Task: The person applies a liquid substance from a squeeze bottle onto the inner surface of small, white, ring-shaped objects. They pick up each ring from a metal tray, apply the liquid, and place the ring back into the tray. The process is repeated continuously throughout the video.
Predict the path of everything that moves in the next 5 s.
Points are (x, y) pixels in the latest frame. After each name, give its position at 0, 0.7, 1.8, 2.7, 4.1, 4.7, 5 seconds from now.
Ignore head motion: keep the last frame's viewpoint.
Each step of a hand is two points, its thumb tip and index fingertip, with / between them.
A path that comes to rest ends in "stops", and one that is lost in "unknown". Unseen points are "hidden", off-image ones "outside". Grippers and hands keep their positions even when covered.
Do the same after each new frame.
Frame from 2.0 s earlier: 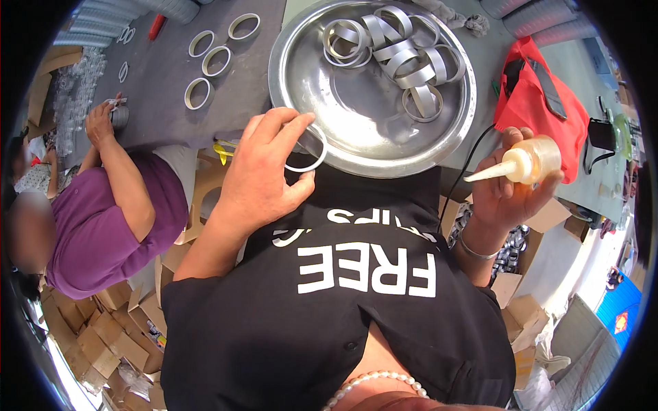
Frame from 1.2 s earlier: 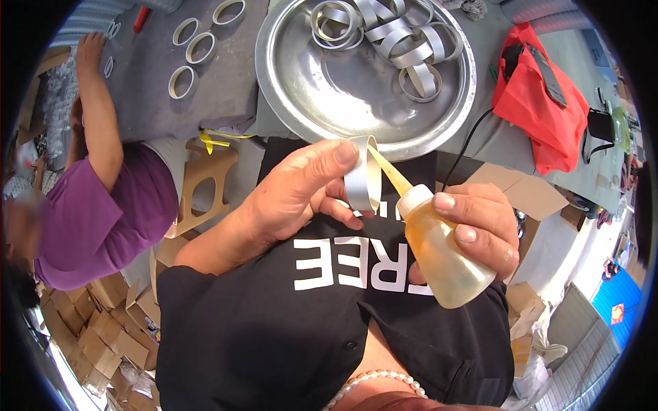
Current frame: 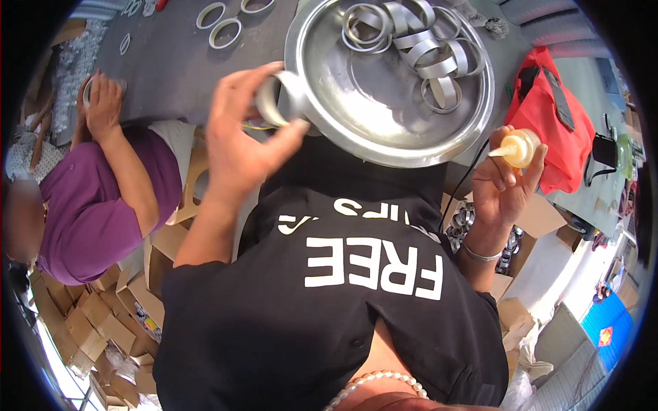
squeeze bottle of amber glue: (518, 148) (545, 190) (496, 235) (513, 156) (521, 170) (523, 167) (534, 180)
silver-white ring: (282, 100) (189, 53) stops
silver-white ring: hidden (397, 73) (421, 180) (230, 24) (200, 77) stops
silver-white ring: hidden hidden hidden hidden (377, 78) (384, 97) (396, 98)
left hand: (298, 125)/(281, 66) (390, 79)/(396, 54) (400, 204)/(435, 146) (241, 45)/(223, 17) (373, 107)/(387, 65) (384, 118)/(392, 70) (395, 130)/(401, 74)
right hand: (546, 153)/(513, 125) (570, 227)/(559, 167) (478, 272)/(518, 205) (539, 163)/(519, 147) (547, 177)/(521, 146) (548, 174)/(521, 142) (560, 197)/(537, 155)

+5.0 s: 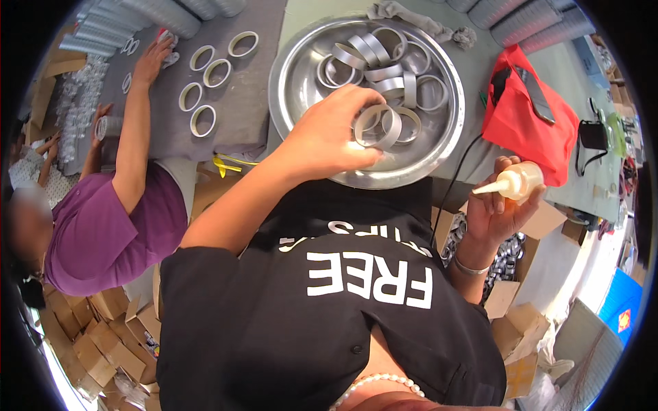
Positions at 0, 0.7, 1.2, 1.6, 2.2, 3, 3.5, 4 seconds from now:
squeeze bottle of amber glue: (518, 182) (442, 257) (482, 229) (489, 158) (500, 166) (522, 188) (435, 261) (464, 248)
silver-white ring: (377, 126) (387, 190) (400, 209) (357, 176) (234, 103) stops
silver-white ring: hidden (362, 113) (362, 113) (362, 113) (362, 113) (368, 127) (378, 190) (392, 199)
left hand: (378, 156)/(380, 104) (386, 168)/(400, 180) (393, 220)/(419, 188) (349, 192)/(361, 138) (375, 137)/(346, 106) (373, 154)/(377, 120) (353, 142)/(395, 184) (389, 227)/(402, 164)
right hand: (546, 193)/(517, 157) (413, 269)/(464, 249) (474, 262)/(502, 190) (518, 152)/(477, 133) (528, 165)/(498, 145) (550, 205)/(525, 166) (408, 276)/(453, 252) (436, 279)/(482, 221)

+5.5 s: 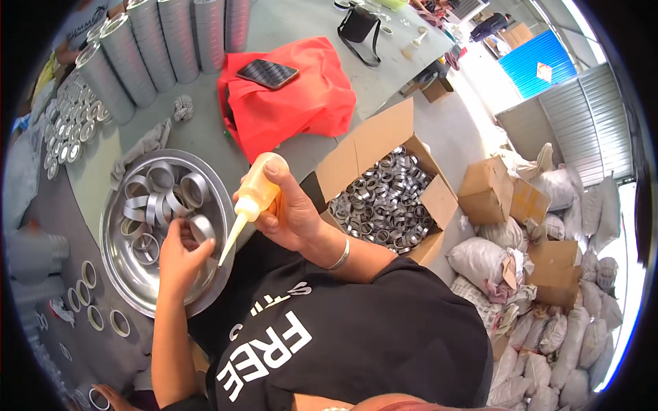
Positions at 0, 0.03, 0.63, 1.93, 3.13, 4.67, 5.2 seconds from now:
squeeze bottle of amber glue: (258, 189) (258, 189) (254, 188) (258, 272) (275, 167) (334, 137) (316, 186)
crumpled gray rag: (183, 108) (183, 108) (183, 108) (183, 108) (183, 108) (197, 121) (214, 248)
silver-white ring: (202, 230) (200, 235) (197, 268) (203, 316) (85, 326) stops
left hand: (211, 242)/(190, 224) (209, 248)/(193, 227) (199, 289)/(193, 252) (223, 319)/(188, 292) (155, 247)/(132, 246) (186, 133)/(179, 131) (211, 298)/(197, 291)
right hand: (274, 162)/(249, 180) (274, 162)/(249, 179) (270, 157)/(244, 178) (278, 301)/(246, 237) (306, 137)/(246, 161) (367, 124)/(330, 119) (372, 167)/(304, 153)

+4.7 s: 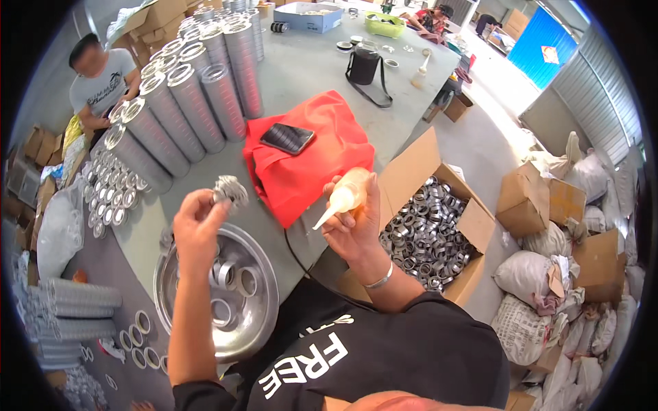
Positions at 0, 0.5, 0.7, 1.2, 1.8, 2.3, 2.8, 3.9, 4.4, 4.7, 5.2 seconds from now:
squeeze bottle of amber glue: (347, 194) (329, 246) (337, 257) (282, 276) (285, 267) (318, 221) (351, 210) (326, 228) (312, 354) (300, 361) (305, 341)
crumpled gray rag: (230, 192) (252, 300) (257, 311) (240, 315) (241, 314) (209, 278) (230, 176) stops
silver-white ring: hidden hidden hidden hidden hidden hidden hidden (229, 331) (254, 347) (252, 348) (254, 356)
left hand: (222, 206)/(215, 204) (249, 337)/(237, 332) (235, 353)/(231, 338) (239, 332)/(230, 322) (237, 312)/(236, 312) (213, 278)/(215, 274) (197, 222)/(199, 222) (232, 341)/(223, 310) (223, 336)/(274, 330) (223, 339)/(273, 329) (285, 365)/(241, 332)
right hand: (376, 176)/(341, 179) (372, 225)/(315, 221) (372, 249)/(322, 235) (305, 258)/(276, 266) (298, 251)/(278, 260) (341, 207)/(316, 216) (370, 193)/(339, 200) (359, 211)/(314, 211) (328, 376)/(298, 344) (309, 375)/(286, 351) (329, 363)/(285, 319)

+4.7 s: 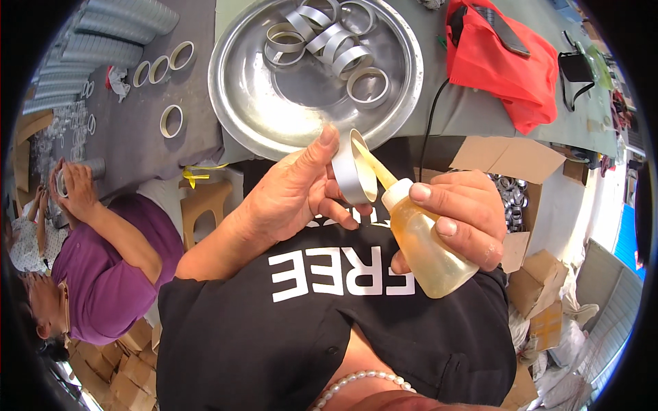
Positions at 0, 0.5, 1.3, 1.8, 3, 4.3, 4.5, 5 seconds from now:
squeeze bottle of amber glue: (426, 240) (462, 224) (473, 126) (500, 121) (509, 138) (406, 223) (418, 221) (458, 180)
silver-white ring: (355, 166) (364, 181) (266, 168) (169, 129) hidden hidden hidden hidden
silver-white ring: (367, 86) (367, 86) (367, 86) (367, 86) hidden (334, 157) (332, 156) (330, 188)
left hand: (320, 122)/(374, 162) (364, 221)/(364, 133) (287, 193)/(260, 131) (272, 98)/(287, 62) (310, 107)/(365, 89) (312, 132)/(352, 145) (340, 176)/(345, 120) (346, 192)/(362, 163)
right hand: (393, 259)/(452, 221) (441, 269)/(485, 181) (503, 114)/(475, 108) (533, 121)/(500, 105) (544, 144)/(504, 108) (374, 243)/(424, 202) (386, 243)/(440, 194) (463, 209)/(474, 136)

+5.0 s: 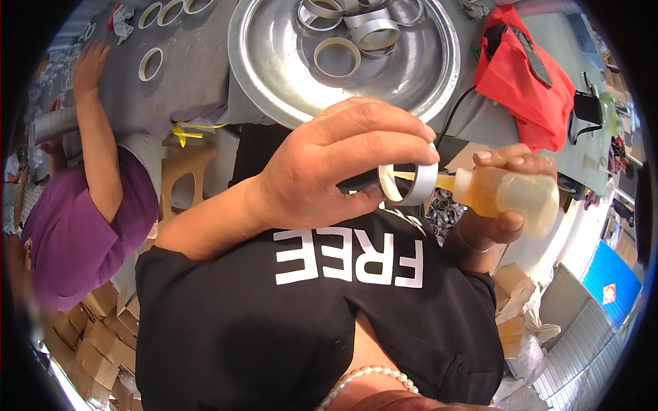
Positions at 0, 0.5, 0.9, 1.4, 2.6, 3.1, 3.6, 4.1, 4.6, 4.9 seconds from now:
squeeze bottle of amber glue: (504, 195) (496, 129) (524, 141) (527, 149) (458, 239) (507, 204) (500, 134) (512, 136) (509, 138) (534, 183)
silver-white ring: (408, 177) (323, 109) (154, 40) stops
silver-white ring: (336, 58) (336, 58) (336, 58) (354, 88) (392, 146) (410, 177) (242, 77) (146, 44) stops
silver-white ring: hidden hidden hidden hidden hidden hidden hidden hidden (337, 83) (374, 100)
left hand: (386, 180)/(428, 156) (327, 145)/(314, 69) (279, 60)/(250, 29) (359, 101)/(354, 61) (382, 137)/(390, 121) (378, 187)/(428, 163) (270, 109)/(242, 48) (360, 60)/(367, 28) (334, 102)/(332, 60) (373, 98)/(375, 90)
right hand: (510, 225)/(521, 158) (523, 128)/(503, 114) (549, 146)/(534, 132) (551, 158)/(536, 138) (420, 250)/(493, 228) (502, 239)/(524, 162) (528, 133)/(493, 111) (543, 142)/(510, 112) (540, 146)/(507, 115) (552, 225)/(547, 155)

